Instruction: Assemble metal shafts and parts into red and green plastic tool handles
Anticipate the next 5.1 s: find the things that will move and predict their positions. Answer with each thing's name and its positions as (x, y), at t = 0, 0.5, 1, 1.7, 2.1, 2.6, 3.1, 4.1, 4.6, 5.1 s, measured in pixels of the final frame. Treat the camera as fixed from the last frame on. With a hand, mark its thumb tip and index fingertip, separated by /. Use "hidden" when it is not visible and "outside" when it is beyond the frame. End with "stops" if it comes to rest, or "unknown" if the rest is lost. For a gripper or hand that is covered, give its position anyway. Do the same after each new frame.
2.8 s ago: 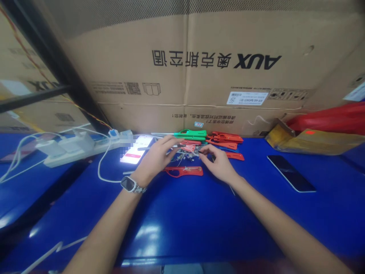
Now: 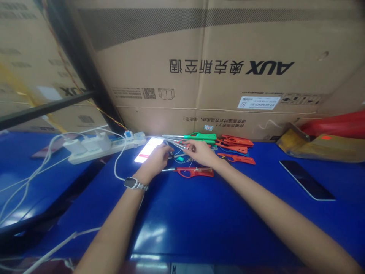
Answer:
small igniter with thin wire: hidden hidden hidden hidden hidden hidden (194, 154) (201, 152) (194, 154) (178, 153)
left hand: (167, 153)/(174, 152) (173, 156)/(179, 150) (177, 151)/(185, 150) (190, 154)/(190, 156) (193, 156)/(193, 157) (188, 151)/(189, 146) (186, 156)/(187, 157) (194, 152)/(195, 147) (195, 148)/(193, 154) (179, 151)/(178, 153)
right hand: (185, 150)/(183, 149) (195, 137)/(193, 141) (203, 149)/(199, 143) (212, 153)/(211, 153) (211, 154)/(210, 153) (205, 158)/(199, 155) (201, 158)/(200, 162) (205, 152)/(205, 153) (199, 167)/(199, 159) (209, 170)/(205, 169)

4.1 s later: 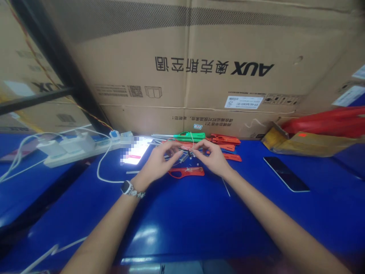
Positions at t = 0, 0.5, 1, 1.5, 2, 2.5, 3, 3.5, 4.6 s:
small igniter with thin wire: (189, 151) (181, 153) (166, 152) (167, 163) (165, 167) (165, 168) (165, 168) (165, 168) (182, 169)
left hand: (182, 151)/(183, 146) (182, 147)/(181, 153) (167, 150)/(167, 153) (161, 165)/(168, 164) (160, 172)/(165, 171) (160, 173)/(164, 170) (161, 173)/(164, 170) (161, 173)/(164, 171) (183, 174)/(183, 170)
right hand: (192, 150)/(193, 151) (187, 166)/(187, 158) (197, 168)/(193, 167) (195, 176)/(189, 175) (194, 174)/(189, 174) (195, 174)/(191, 173) (194, 174)/(190, 174) (193, 175)/(189, 175) (188, 173)/(185, 175)

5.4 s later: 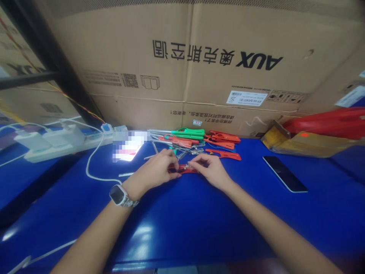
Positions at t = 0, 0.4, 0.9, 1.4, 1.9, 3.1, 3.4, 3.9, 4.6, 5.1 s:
left hand: (180, 174)/(177, 170) (175, 173)/(176, 173) (180, 176)/(180, 176) (181, 171)/(181, 173) (181, 168)/(182, 172) (178, 168)/(181, 171) (179, 169)/(181, 173) (180, 169)/(182, 173) (186, 179)/(185, 174) (185, 179)/(184, 178)
right hand: (189, 164)/(189, 167) (189, 165)/(187, 168) (190, 165)/(189, 168) (190, 165)/(189, 167) (189, 163)/(187, 167) (194, 176)/(183, 172) (195, 177)/(185, 173) (195, 179)/(187, 176) (195, 183)/(186, 174) (192, 179)/(187, 171)

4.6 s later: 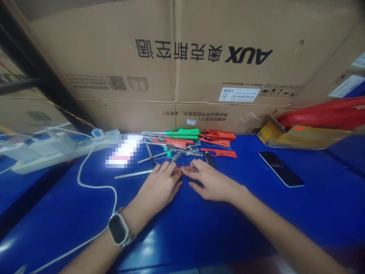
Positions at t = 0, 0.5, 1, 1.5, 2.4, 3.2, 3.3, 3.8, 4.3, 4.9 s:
open red handle with metal shaft: (182, 170) (182, 172) (173, 174) (166, 173) (170, 173) (183, 169) stops
left hand: (180, 181)/(180, 176) (180, 181)/(179, 180) (164, 169)/(169, 169) (163, 171)/(171, 175) (159, 177)/(169, 171) (183, 150)/(183, 153) (187, 149)/(187, 153) (187, 153)/(188, 156) stops
right hand: (190, 185)/(180, 175) (186, 181)/(182, 173) (184, 182)/(180, 174) (172, 177)/(169, 170) (178, 176)/(171, 169) (204, 150)/(199, 150) (207, 148)/(202, 148) (200, 140)/(198, 140) stops

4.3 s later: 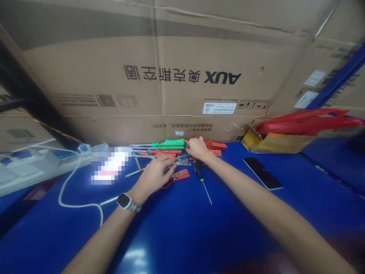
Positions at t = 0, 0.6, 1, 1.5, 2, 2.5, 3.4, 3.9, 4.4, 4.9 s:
open red handle with metal shaft: (175, 177) (175, 177) (175, 177) (175, 177) (175, 177) (175, 177) (175, 177) (167, 181) stops
small green plastic trigger: hidden (187, 146) (175, 170) (167, 169) (170, 171) (170, 171) (168, 173) (161, 177) (165, 181) (165, 184)
left hand: (175, 165)/(176, 169) (174, 164)/(176, 167) (174, 173)/(177, 168) (168, 170)/(171, 162) (173, 175)/(172, 168) (169, 167)/(170, 171) (171, 181)/(172, 172) (162, 181)/(165, 175) (165, 185)/(166, 182) (162, 185)/(164, 185)
right hand: (188, 148)/(188, 150) (189, 148)/(189, 150) (177, 173)/(180, 174) (169, 170)/(167, 165) (173, 174)/(174, 177) (171, 175)/(170, 169) (169, 175)/(169, 173) (174, 177)/(170, 177) (174, 182)/(170, 183) (174, 182)/(171, 183)

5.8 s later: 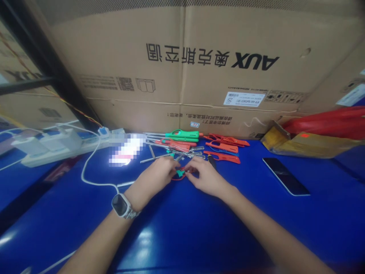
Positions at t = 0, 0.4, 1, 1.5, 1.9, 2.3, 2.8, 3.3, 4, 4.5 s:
open red handle with metal shaft: (184, 173) (184, 173) (177, 173) stops
left hand: (171, 172)/(179, 175) (175, 171)/(179, 171) (172, 171)/(174, 168) (166, 170)/(170, 175) (167, 171)/(172, 175) (167, 170)/(172, 173) (169, 169)/(174, 173) (166, 174)/(172, 174) stops
right hand: (188, 174)/(184, 173) (187, 173)/(185, 173) (180, 171)/(179, 169) (181, 171)/(178, 172) (182, 172)/(179, 173) (180, 172)/(178, 172) (182, 171)/(180, 171) stops

